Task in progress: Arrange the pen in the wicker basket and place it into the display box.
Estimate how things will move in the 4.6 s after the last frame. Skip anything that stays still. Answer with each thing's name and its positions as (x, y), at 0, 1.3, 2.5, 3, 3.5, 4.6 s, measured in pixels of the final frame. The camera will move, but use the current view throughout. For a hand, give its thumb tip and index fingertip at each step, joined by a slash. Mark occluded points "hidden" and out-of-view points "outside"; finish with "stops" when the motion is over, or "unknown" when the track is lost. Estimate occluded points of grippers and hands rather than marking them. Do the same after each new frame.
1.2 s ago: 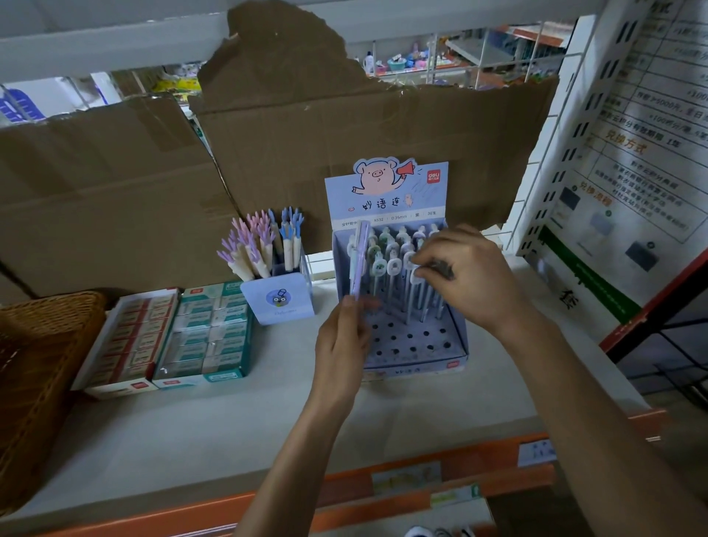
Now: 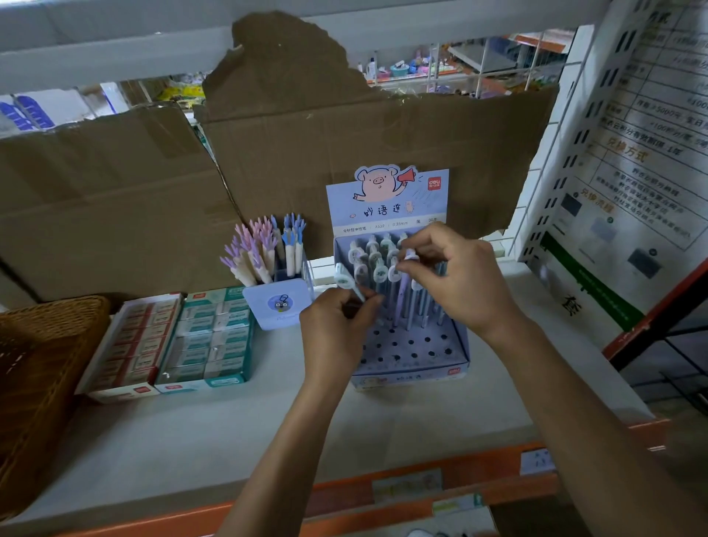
brown wicker basket: (35, 387) (35, 387) (35, 387) (35, 387) outside outside
blue pen display box with pig cartoon: (399, 282) (399, 282) (373, 264) (405, 260) (405, 260) hidden
purple pen: (404, 288) (398, 300) (376, 276) (376, 276) hidden hidden
pale blue pen: (354, 290) (376, 304) (359, 280) (359, 280) hidden hidden
left hand: (376, 296)/(373, 299) (384, 310)/(371, 318) (327, 309)/(330, 306) (223, 352)/(220, 330) outside outside
right hand: (397, 263)/(402, 246) (397, 281)/(401, 266) (421, 314)/(440, 284) (290, 355)/(292, 327) (45, 466)/outside outside

